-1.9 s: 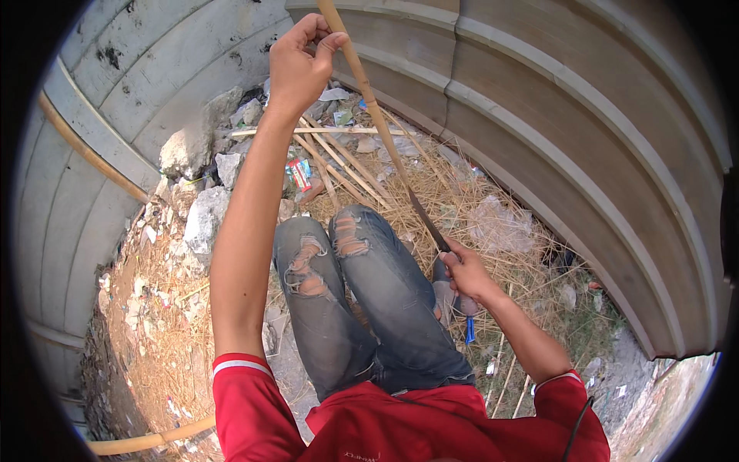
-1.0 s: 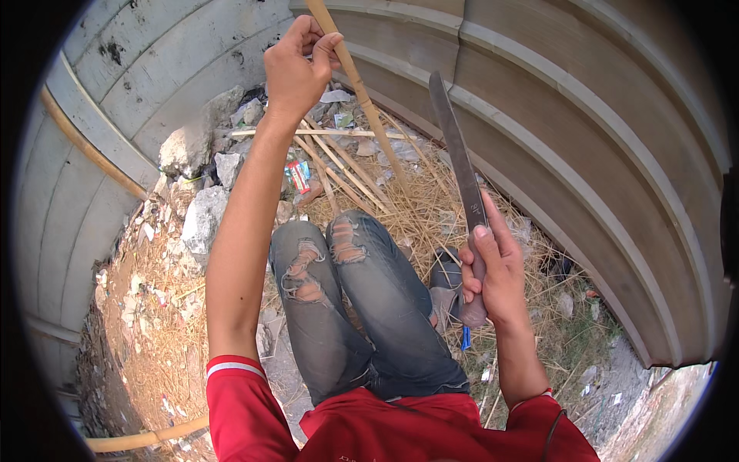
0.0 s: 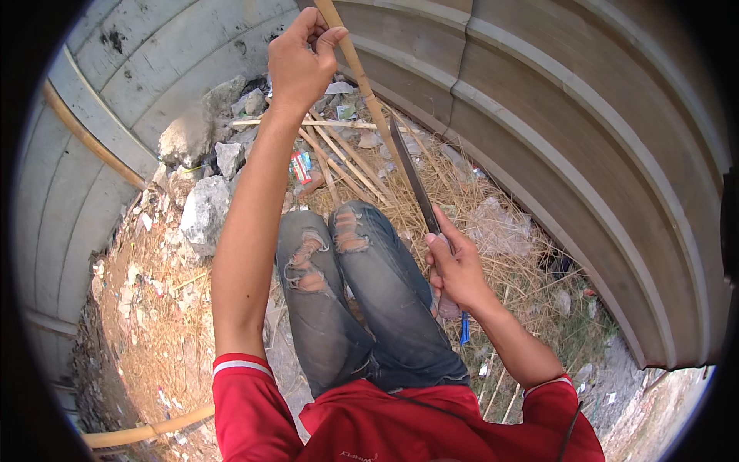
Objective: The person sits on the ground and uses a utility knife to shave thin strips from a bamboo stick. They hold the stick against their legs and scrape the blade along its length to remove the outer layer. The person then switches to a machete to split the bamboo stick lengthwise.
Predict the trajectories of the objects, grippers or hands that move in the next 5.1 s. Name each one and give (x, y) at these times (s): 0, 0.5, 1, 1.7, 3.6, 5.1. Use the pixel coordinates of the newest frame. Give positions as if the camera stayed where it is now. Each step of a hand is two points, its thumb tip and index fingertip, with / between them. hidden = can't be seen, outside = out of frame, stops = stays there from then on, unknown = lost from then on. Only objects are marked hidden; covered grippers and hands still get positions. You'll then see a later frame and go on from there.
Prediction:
flat bamboo strip: (363, 81) (359, 82) (347, 80) (340, 87) (337, 82) (367, 67)
machete: (425, 208) (502, 161) (441, 158) (479, 161) (432, 209) (443, 203)
left hand: (342, 30)/(333, 28) (331, 32)/(323, 31) (325, 38)/(315, 39) (307, 43)/(300, 42) (317, 45)/(315, 45) (356, 12)/(352, 25)
right hand: (437, 240)/(443, 210) (464, 232)/(488, 176) (423, 241)/(439, 199) (459, 225)/(481, 179) (436, 238)/(441, 214) (451, 229)/(455, 205)

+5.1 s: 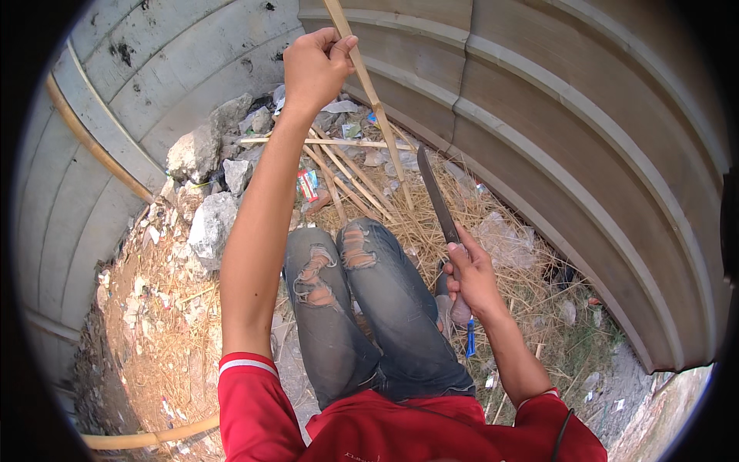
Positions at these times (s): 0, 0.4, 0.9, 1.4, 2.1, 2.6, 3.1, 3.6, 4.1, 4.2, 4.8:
flat bamboo strip: (369, 90) (377, 95) (376, 99) (379, 99) (384, 107) (378, 104) (382, 102) (389, 104) (360, 101) (365, 99) (386, 118)
machete: (445, 219) (518, 163) (514, 169) (516, 173) (433, 190) (423, 219) (577, 182) (531, 155) (453, 212) (462, 184) (420, 213)
left hand: (358, 37)/(354, 49) (358, 39)/(354, 46) (354, 43)/(350, 48) (363, 41)/(354, 48) (383, 39)/(369, 46) (377, 43)/(367, 48) (359, 41)/(359, 40) (369, 44)/(373, 43) (342, 58)/(338, 54) (355, 69)/(349, 65) (382, 75)/(376, 70)
right hand: (452, 243)/(457, 221) (498, 220)/(512, 171) (495, 223)/(509, 172) (480, 232)/(500, 181) (447, 223)/(453, 189) (439, 249)/(442, 226) (535, 224)/(569, 170) (501, 209)/(521, 150) (455, 233)/(461, 213) (462, 217)/(470, 189) (432, 239)/(438, 218)

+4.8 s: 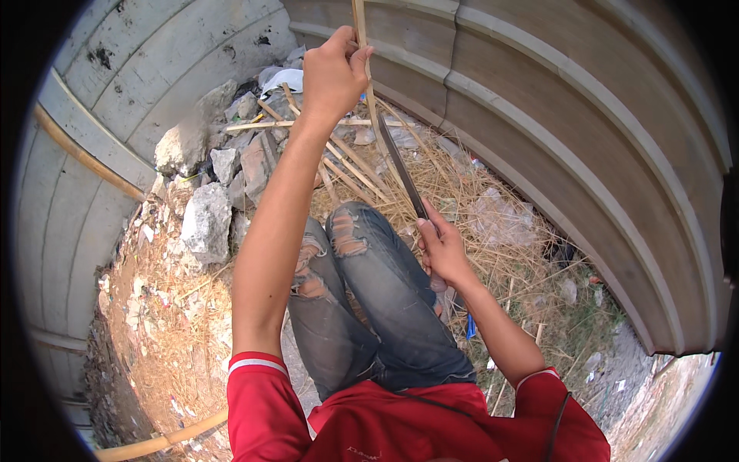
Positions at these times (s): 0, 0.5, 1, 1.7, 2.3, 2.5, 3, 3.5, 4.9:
flat bamboo strip: (371, 95) (369, 88) (359, 79) (371, 75) (368, 78) (353, 81) (350, 85) (351, 88) (352, 93)
machete: (412, 194) (441, 162) (437, 217) (457, 166) (445, 213) (477, 167) (497, 147) (456, 180) (422, 184)
left hand: (364, 49)/(357, 45) (352, 48)/(347, 45) (353, 39)/(349, 31) (369, 58)/(362, 43) (365, 56)/(356, 41) (349, 58)/(341, 44) (344, 64)/(339, 47) (345, 59)/(339, 45) (341, 64)/(332, 54)
right hand: (426, 222)/(432, 199) (424, 207)/(436, 172) (441, 239)/(444, 224) (463, 221)/(462, 184) (450, 232)/(450, 208) (489, 207)/(488, 173) (503, 193)/(506, 157) (466, 219)/(471, 184) (421, 231)/(429, 200)

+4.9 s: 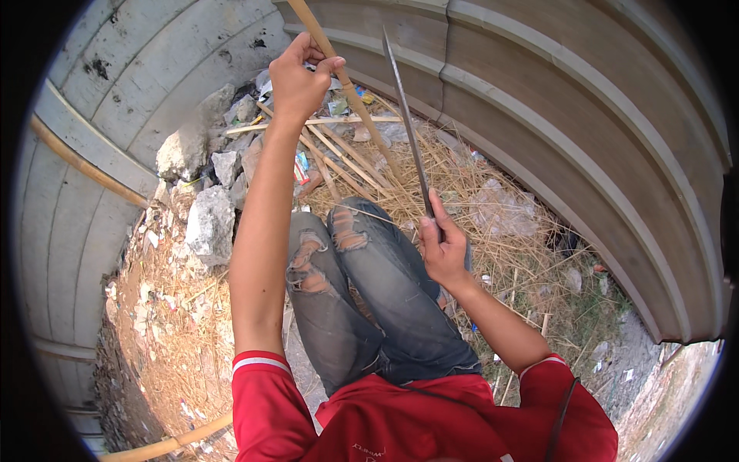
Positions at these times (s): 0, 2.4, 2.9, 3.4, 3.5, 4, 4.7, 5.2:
flat bamboo strip: (349, 88) (276, 154) (274, 152) (267, 178) (254, 191) (222, 279) (226, 288) (287, 219)
machete: (420, 173) (522, 273) (522, 273) (522, 273) (522, 273) (522, 273) hidden hidden
blue utility knife: (473, 327) (473, 327) (473, 327) (473, 327) (473, 327) (488, 317) (132, 169) (354, 169)
left hand: (336, 60)/(327, 51) (255, 140)/(254, 142) (259, 138)/(260, 140) (240, 170)/(240, 173) (231, 184)/(232, 185) (140, 328)/(142, 318) (158, 393)/(152, 379) (185, 367)/(191, 332)

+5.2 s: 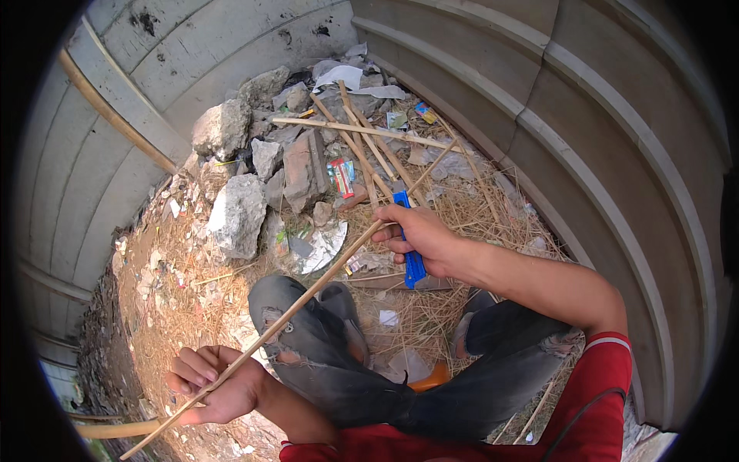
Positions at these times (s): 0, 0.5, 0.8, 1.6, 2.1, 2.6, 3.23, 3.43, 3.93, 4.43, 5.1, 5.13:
flat bamboo strip: (314, 289) (338, 231) (380, 238) (385, 220) (384, 214) (365, 216) (354, 229) (353, 232) (375, 240) (389, 225) (369, 218) (371, 216)
blue utility knife: (409, 237) (436, 153) (416, 139) (415, 197) (410, 187) (378, 216) (373, 239) (372, 241) (417, 155) (435, 166) (414, 164) (415, 164)
left hand: (182, 420)/(190, 390) (264, 344)/(293, 324) (314, 327)/(353, 312) (377, 240)/(405, 238) (388, 238)/(399, 226) (357, 231)/(377, 218) (350, 245)/(364, 245) (348, 248)/(365, 250) (361, 266)/(385, 262) (368, 268)/(393, 262) (354, 260)/(378, 253) (355, 261)/(378, 253)
right hand: (378, 206)/(377, 221) (413, 139)/(412, 147) (392, 128)/(396, 129) (391, 210)/(400, 208) (403, 158)/(389, 187) (374, 227)/(385, 219) (369, 250)/(395, 236) (370, 252)/(394, 233) (418, 160)/(443, 166) (424, 155)/(442, 183) (407, 177)/(430, 173) (405, 178)/(430, 173)

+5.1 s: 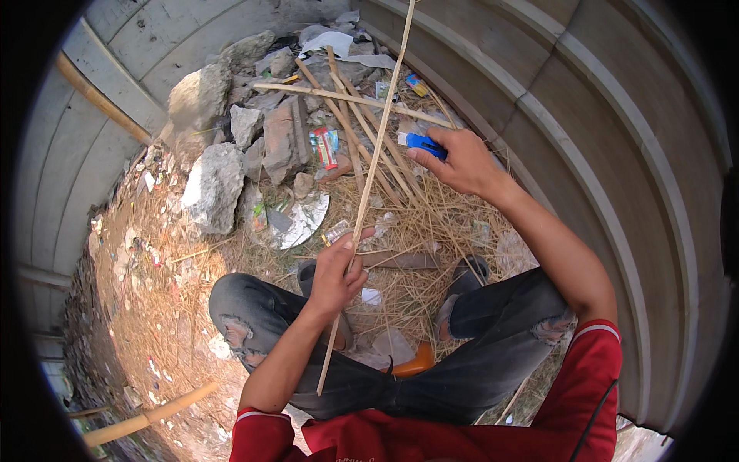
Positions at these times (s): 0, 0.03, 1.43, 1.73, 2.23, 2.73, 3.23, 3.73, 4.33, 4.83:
flat bamboo strip: (366, 196) (367, 194) (370, 189) (382, 208) (404, 211) (393, 200) (403, 224) (400, 206) (376, 207) (442, 224)
blue utility knife: (424, 144) (425, 145) (390, 197) (430, 129) (536, 147) (401, 236) (454, 147) (517, 116) (386, 237) hidden
left hand: (350, 242)/(372, 233) (351, 242)/(372, 233) (346, 235)/(366, 229) (357, 251)/(375, 249) (369, 271)/(388, 267) (376, 251)/(388, 237) (383, 270)/(392, 257) (370, 269)/(393, 262) (355, 240)/(377, 237) (385, 287)/(413, 282)
right hand: (410, 156)/(432, 153) (408, 157)/(431, 152) (382, 206)/(399, 198) (421, 141)/(437, 143) (532, 143)/(541, 154) (395, 242)/(416, 237) (448, 146)/(466, 160) (513, 117)/(523, 143) (381, 245)/(399, 240) (514, 123)/(522, 143)

